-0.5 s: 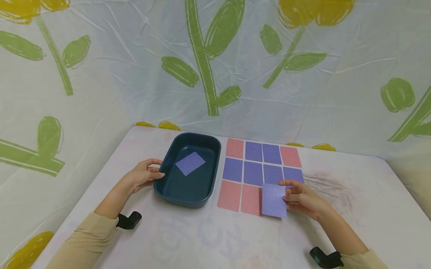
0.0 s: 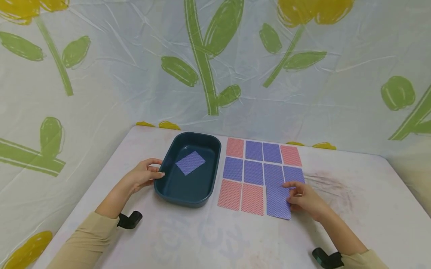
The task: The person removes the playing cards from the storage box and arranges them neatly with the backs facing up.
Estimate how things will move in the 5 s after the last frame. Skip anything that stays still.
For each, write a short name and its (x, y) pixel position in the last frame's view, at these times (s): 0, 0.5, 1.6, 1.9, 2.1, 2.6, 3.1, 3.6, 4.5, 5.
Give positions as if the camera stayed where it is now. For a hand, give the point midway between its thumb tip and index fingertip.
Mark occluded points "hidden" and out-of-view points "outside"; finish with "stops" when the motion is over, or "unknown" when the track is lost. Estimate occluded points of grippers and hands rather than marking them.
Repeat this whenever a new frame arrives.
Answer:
right hand: (291, 194) (288, 195) (264, 170) (244, 157) (230, 150) (207, 143) (201, 153) (203, 163) (199, 163) (199, 163)

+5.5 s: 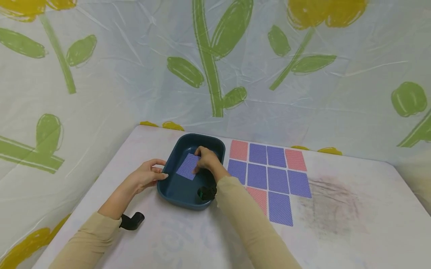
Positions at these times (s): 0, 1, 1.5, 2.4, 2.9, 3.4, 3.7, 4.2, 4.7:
blue-backed playing card: (189, 166) (189, 158) (204, 151) (248, 161) (260, 168) (278, 179) (285, 185) (294, 192) (300, 202)
right hand: (202, 163) (202, 149) (217, 142) (260, 151) (272, 158) (289, 169) (298, 176) (306, 182) (312, 191)

